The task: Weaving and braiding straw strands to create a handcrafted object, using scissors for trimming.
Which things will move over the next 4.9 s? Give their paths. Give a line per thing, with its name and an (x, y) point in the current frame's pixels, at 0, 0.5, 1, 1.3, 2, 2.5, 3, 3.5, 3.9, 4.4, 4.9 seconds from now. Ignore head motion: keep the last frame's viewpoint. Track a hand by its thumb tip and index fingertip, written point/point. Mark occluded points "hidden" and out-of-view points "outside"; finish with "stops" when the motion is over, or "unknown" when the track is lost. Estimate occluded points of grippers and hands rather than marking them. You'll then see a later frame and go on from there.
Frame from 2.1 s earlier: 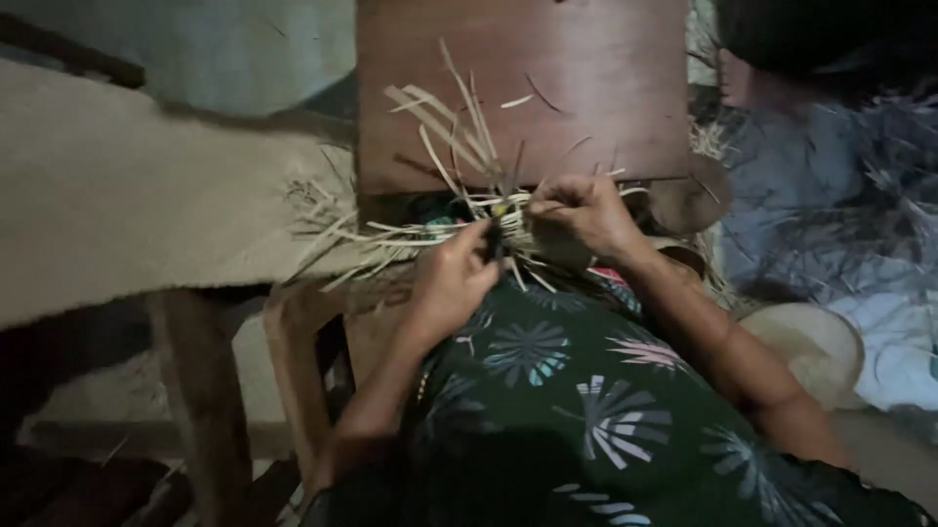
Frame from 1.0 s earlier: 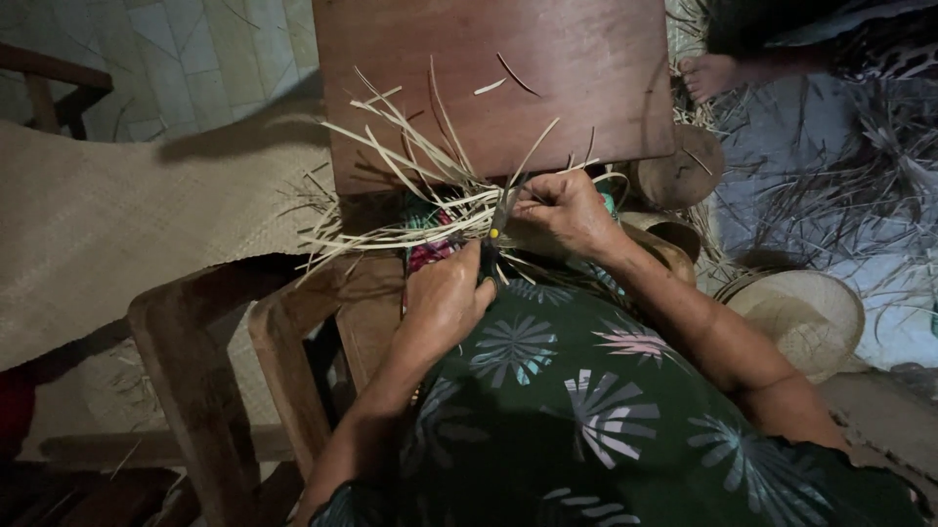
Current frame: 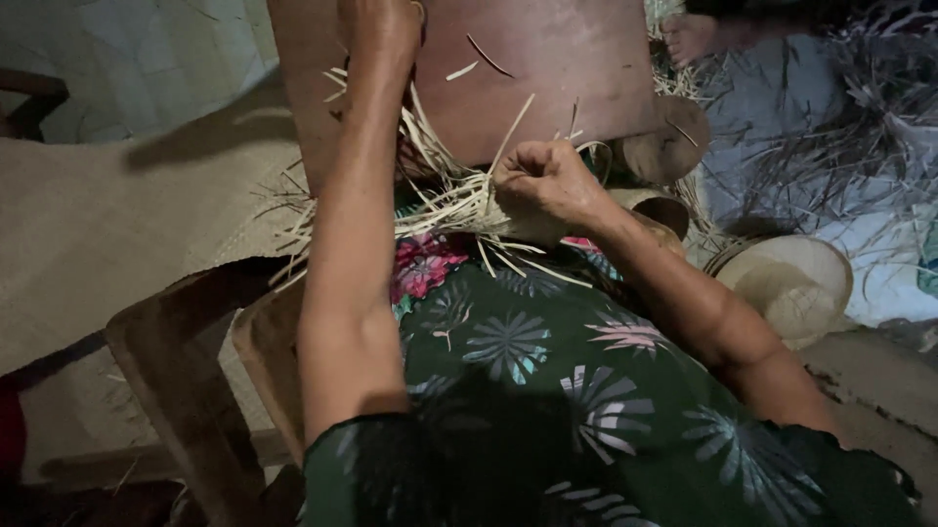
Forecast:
black and yellow scissors: (416, 15) outside stops
woven straw piece with loose strands: (510, 214) (504, 210) (509, 163) (515, 160) (524, 151) (534, 153) (533, 173) (539, 170) (539, 164) (535, 148) (539, 147)
left hand: (424, 48)/(409, 36) (489, 224)/(446, 208) (473, 190)/(469, 204) (480, 187)/(476, 204) (478, 177)/(465, 206) (480, 172)/(474, 194) (517, 211)/(494, 180) (512, 217)/(486, 177) (508, 214)/(480, 175) (506, 203)/(481, 172) (505, 195)/(489, 168)
right hand: (498, 191)/(497, 186) (488, 190)/(492, 189) (537, 215)/(511, 186) (519, 193)/(497, 179) (530, 199)/(523, 188) (511, 235)/(505, 225) (530, 248)/(544, 195) (548, 226)/(529, 200) (539, 232)/(523, 204) (533, 233)/(527, 201) (547, 209)/(519, 201)

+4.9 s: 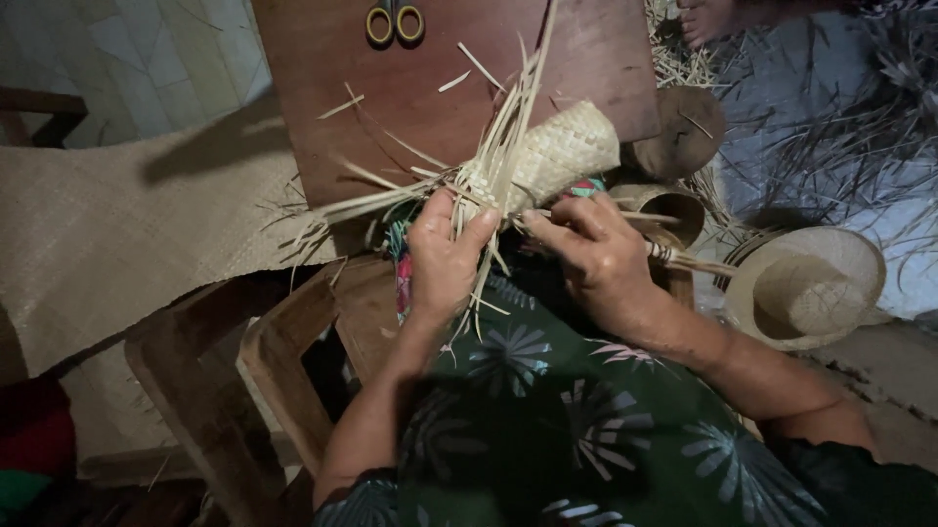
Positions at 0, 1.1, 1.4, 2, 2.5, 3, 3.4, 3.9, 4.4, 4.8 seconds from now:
woven straw piece with loose strands: (538, 161) (518, 161) (514, 160) (513, 147) (518, 125) (512, 125) (509, 127) (505, 121) (506, 127) (507, 128)
left hand: (504, 211)/(488, 183) (487, 215)/(467, 189) (485, 212)/(469, 190) (471, 190)/(475, 179) (479, 191)/(484, 178) (468, 174)/(466, 172) (466, 179)/(471, 169) (478, 178)/(477, 161) (459, 187)/(449, 181) (454, 178)/(454, 180)
right hand: (547, 225)/(518, 218) (527, 229)/(514, 215) (530, 222)/(510, 215) (527, 206)/(503, 195) (529, 193)/(501, 182) (523, 185)/(496, 171) (517, 193)/(495, 191) (511, 188)/(487, 192) (503, 189)/(490, 175) (509, 191)/(493, 186)

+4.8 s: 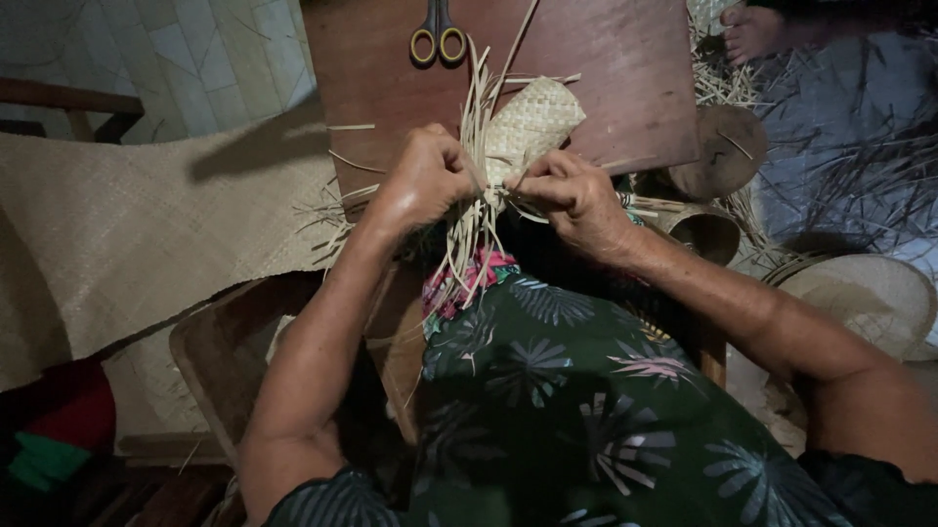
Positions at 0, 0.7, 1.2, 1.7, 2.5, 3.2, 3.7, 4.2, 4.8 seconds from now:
woven straw piece with loose strands: (522, 135) (517, 135) (518, 132) (514, 134) (514, 143) (527, 157) (534, 165) (539, 192) (528, 204)
left hand: (470, 183)/(470, 185) (488, 193)/(472, 192) (481, 201)/(472, 192) (493, 196)/(481, 193) (496, 205)/(463, 164) (506, 226)/(476, 168) (503, 224)/(473, 166) (503, 241)/(487, 183) (480, 235)/(469, 218)
right hand: (523, 195)/(507, 190) (528, 200)/(509, 183) (507, 215)/(495, 195) (510, 211)/(509, 205) (550, 184)/(528, 167) (516, 219)/(507, 202) (520, 224)/(520, 214) (579, 190)/(585, 171) (554, 243)/(559, 177)

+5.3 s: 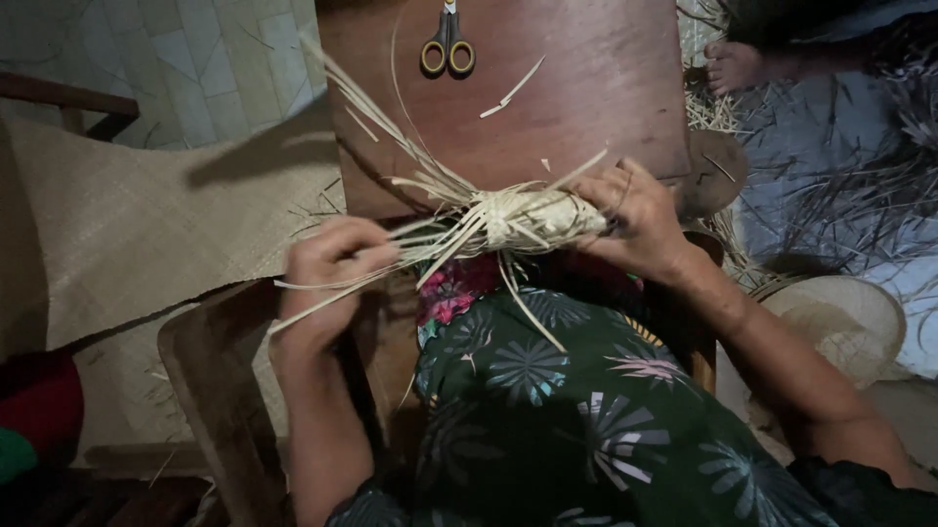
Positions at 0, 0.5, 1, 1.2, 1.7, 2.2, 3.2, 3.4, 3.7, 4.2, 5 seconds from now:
black and yellow scissors: (448, 34) (448, 34) (448, 34) (448, 34) (448, 34) (448, 34) (448, 34) (448, 34) (448, 34) (455, 12) (341, 149)
woven straw piece with loose strands: (533, 218) (527, 215) (550, 186) (545, 181) (547, 163) (548, 150) (541, 175) (537, 176) (545, 185) (535, 173) (534, 176)
left hand: (397, 253)/(387, 250) (434, 230)/(431, 222) (488, 241)/(473, 209) (493, 236)/(487, 215) (523, 221)/(505, 215) (527, 211)/(508, 200) (528, 235)/(515, 213) (535, 234)/(517, 214) (407, 240)/(407, 218) (466, 47)/(447, 24) (403, 211)/(383, 150)
right hand: (561, 233)/(569, 191) (569, 215)/(574, 186) (653, 177)/(659, 114) (700, 159)/(691, 145) (562, 225)/(555, 210) (526, 255)/(521, 245) (533, 226)/(534, 218) (532, 226)/(532, 222) (559, 224)/(541, 222) (543, 201)/(540, 202) (534, 201)/(538, 200)

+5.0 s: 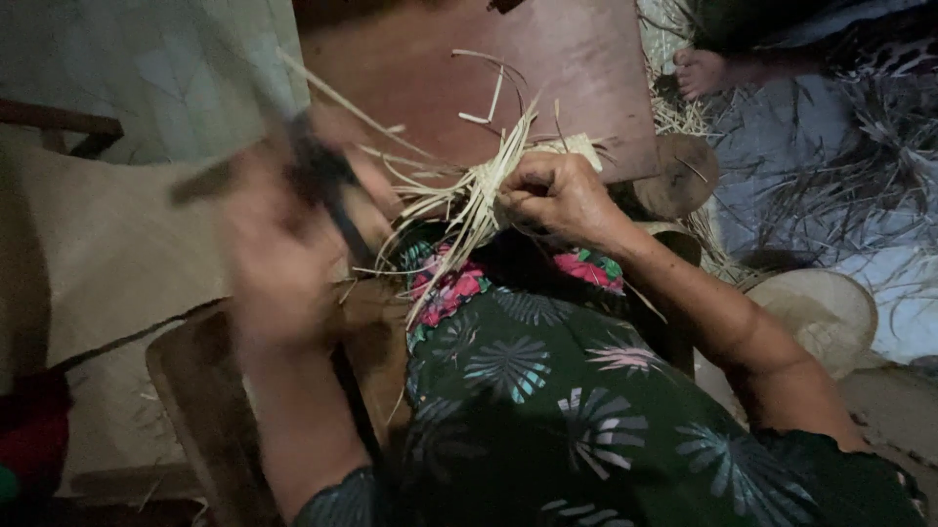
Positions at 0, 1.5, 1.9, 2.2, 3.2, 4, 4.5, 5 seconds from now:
black and yellow scissors: (305, 146) (494, 229) (436, 156) outside (399, 20) stops
woven straw piece with loose strands: (507, 179) (506, 179) (513, 169) (524, 162) (519, 170) (538, 165) (540, 155) (541, 152)
left hand: (371, 208)/(349, 150) (515, 276)/(481, 253) (456, 206)/(458, 191) (375, 30)/(367, 23) (497, 213)/(467, 200) (505, 201)/(499, 209) (508, 195)/(504, 211) (502, 194)/(497, 195)
right hand: (509, 202)/(512, 202) (503, 206)/(507, 198) (504, 203)/(507, 200) (516, 205)/(516, 206) (509, 203)/(510, 199) (544, 228)/(566, 221) (541, 223)/(530, 196) (551, 216)/(530, 203)

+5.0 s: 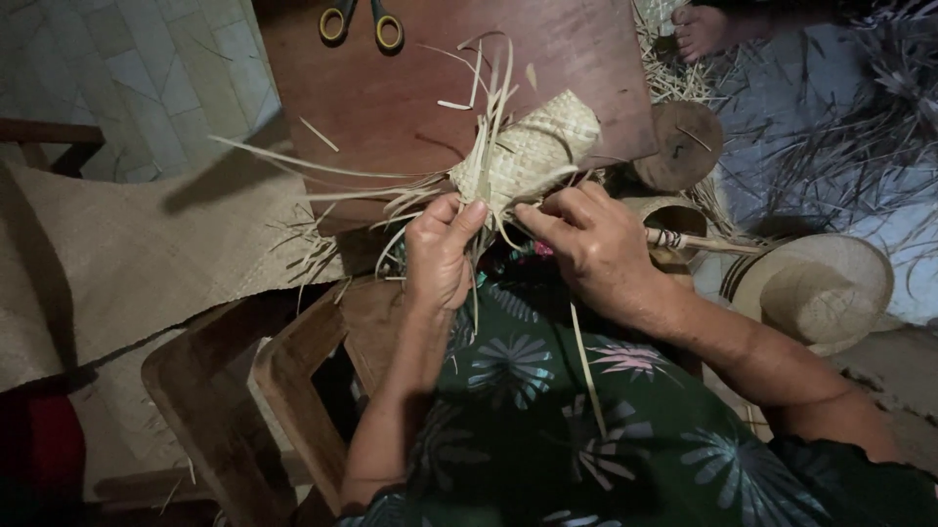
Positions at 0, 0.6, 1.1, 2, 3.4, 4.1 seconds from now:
left hand: (485, 199)/(479, 200) (498, 203)/(490, 202) (488, 200)/(488, 197) (500, 214)/(487, 199) (515, 216)/(488, 188) (503, 208)/(485, 191)
right hand: (538, 221)/(515, 208) (540, 223)/(511, 190) (510, 252)/(514, 239) (525, 254)/(508, 240) (550, 224)/(531, 211) (547, 232)/(531, 213)

